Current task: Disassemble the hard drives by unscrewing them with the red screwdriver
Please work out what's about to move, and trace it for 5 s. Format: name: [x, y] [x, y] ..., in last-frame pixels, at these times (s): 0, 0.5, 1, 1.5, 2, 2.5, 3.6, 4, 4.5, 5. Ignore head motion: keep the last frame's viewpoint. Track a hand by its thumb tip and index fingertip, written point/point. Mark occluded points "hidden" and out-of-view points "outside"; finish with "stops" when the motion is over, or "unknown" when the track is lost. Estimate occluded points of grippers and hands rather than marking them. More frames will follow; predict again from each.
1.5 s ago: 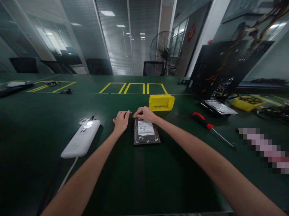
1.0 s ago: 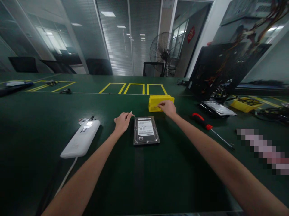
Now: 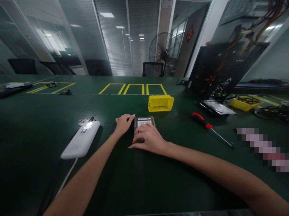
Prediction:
red and black screwdriver: [208, 126] [208, 126] [208, 126] [208, 123] [207, 120] [212, 125] [211, 121] [211, 120] [143, 104] [143, 105]
right hand: [130, 148]/[133, 143] [130, 148]/[130, 145] [157, 106]/[157, 107] [185, 117]/[187, 113] [196, 116]/[200, 112] [189, 113]/[186, 113] [189, 117]/[193, 111] [203, 119]/[204, 111] [147, 95]/[151, 78] [140, 83]/[147, 81]

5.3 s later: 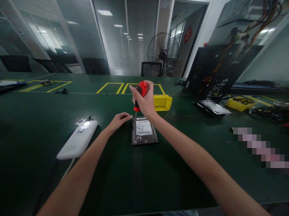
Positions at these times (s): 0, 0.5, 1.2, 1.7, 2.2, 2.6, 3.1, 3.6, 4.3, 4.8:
red and black screwdriver: [137, 107] [137, 107] [133, 107] [134, 107] [134, 107] [132, 107] [131, 107] [134, 105] [135, 103] [174, 102]
left hand: [131, 117]/[130, 119] [132, 118]/[130, 120] [130, 122]/[132, 122] [130, 129]/[131, 126] [129, 130]/[130, 127] [130, 130]/[130, 127] [131, 131]/[131, 127] [131, 131]/[131, 127] [131, 131]/[132, 128] [133, 128]/[132, 128]
right hand: [133, 86]/[139, 82] [131, 86]/[138, 83] [133, 82]/[130, 86] [137, 79]/[126, 86] [129, 83]/[127, 87] [126, 86]/[128, 85] [126, 84]/[125, 85] [133, 83]/[129, 85] [135, 80]/[127, 85] [178, 78]/[167, 83]

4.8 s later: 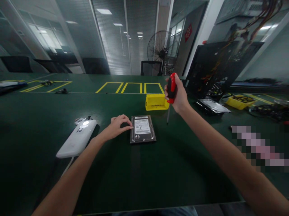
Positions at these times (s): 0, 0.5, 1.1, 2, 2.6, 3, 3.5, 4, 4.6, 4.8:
red and black screwdriver: [170, 100] [179, 127] [181, 114] stops
left hand: [131, 127]/[130, 127] [131, 125]/[130, 128] [127, 121]/[126, 127] [126, 121]/[125, 127] [147, 102]/[144, 102] [146, 99]/[143, 99] [145, 96]/[141, 96] [119, 107]/[124, 109] [120, 108]/[126, 111] [121, 109]/[127, 112]
right hand: [175, 76]/[164, 82] [165, 120]/[167, 116] [127, 127]/[130, 125] [128, 128]/[131, 127] [130, 127]/[131, 127] [131, 128]/[129, 127] [132, 127]/[130, 127] [129, 128]/[131, 128] stops

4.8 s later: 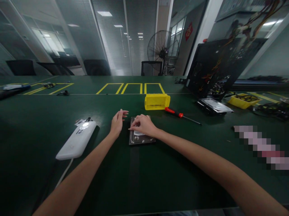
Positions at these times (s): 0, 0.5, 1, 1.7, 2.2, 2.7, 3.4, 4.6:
red and black screwdriver: [180, 115] [180, 115] [180, 115] [180, 115] [180, 115] [180, 115] [180, 115] [139, 103]
left hand: [120, 110]/[126, 113] [122, 111]/[127, 113] [123, 111]/[127, 113] [123, 111]/[128, 114] [123, 111]/[129, 114] [125, 111]/[130, 115] [128, 115]/[131, 118] [127, 128]/[128, 133]
right hand: [128, 129]/[130, 129] [128, 130]/[130, 127] [131, 128]/[129, 129] [126, 129]/[129, 129] [128, 130]/[125, 127] [129, 129]/[129, 129] [132, 126]/[128, 127] [136, 84]/[140, 90]

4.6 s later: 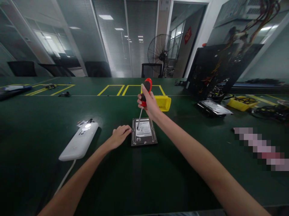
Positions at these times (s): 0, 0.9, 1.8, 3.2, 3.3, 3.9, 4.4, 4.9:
red and black screwdriver: [143, 105] [134, 108] [130, 108] [137, 103] [148, 99] [181, 122] [182, 128] [182, 128]
left hand: [130, 129]/[130, 134] [130, 129]/[131, 134] [129, 128]/[129, 132] [130, 130]/[130, 129] [130, 131]/[131, 129] [131, 130]/[132, 129] [124, 122]/[123, 130] [126, 123]/[126, 130]
right hand: [140, 86]/[143, 92] [132, 93]/[135, 96] [133, 90]/[126, 94] [149, 74]/[131, 78] [161, 68]/[143, 74] [166, 116]/[169, 117] [135, 127]/[137, 125] [129, 133]/[130, 130]

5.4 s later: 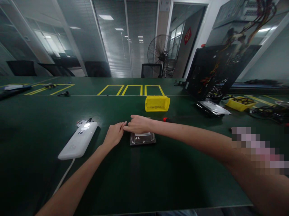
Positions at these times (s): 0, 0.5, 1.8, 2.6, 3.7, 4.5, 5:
hard drive with white label: [142, 133] [142, 133] [142, 133] [142, 133] [164, 133] [168, 131] [166, 130]
left hand: [124, 124]/[126, 130] [125, 124]/[125, 130] [125, 124]/[124, 132] [127, 126]/[127, 134] [160, 149]/[150, 138] [146, 106]/[144, 105] [147, 110]/[146, 103]
right hand: [128, 133]/[126, 129] [127, 132]/[127, 129] [131, 130]/[130, 129] [139, 118]/[138, 118] [180, 125]/[181, 119] [186, 123]/[187, 114] [153, 148]/[163, 123]

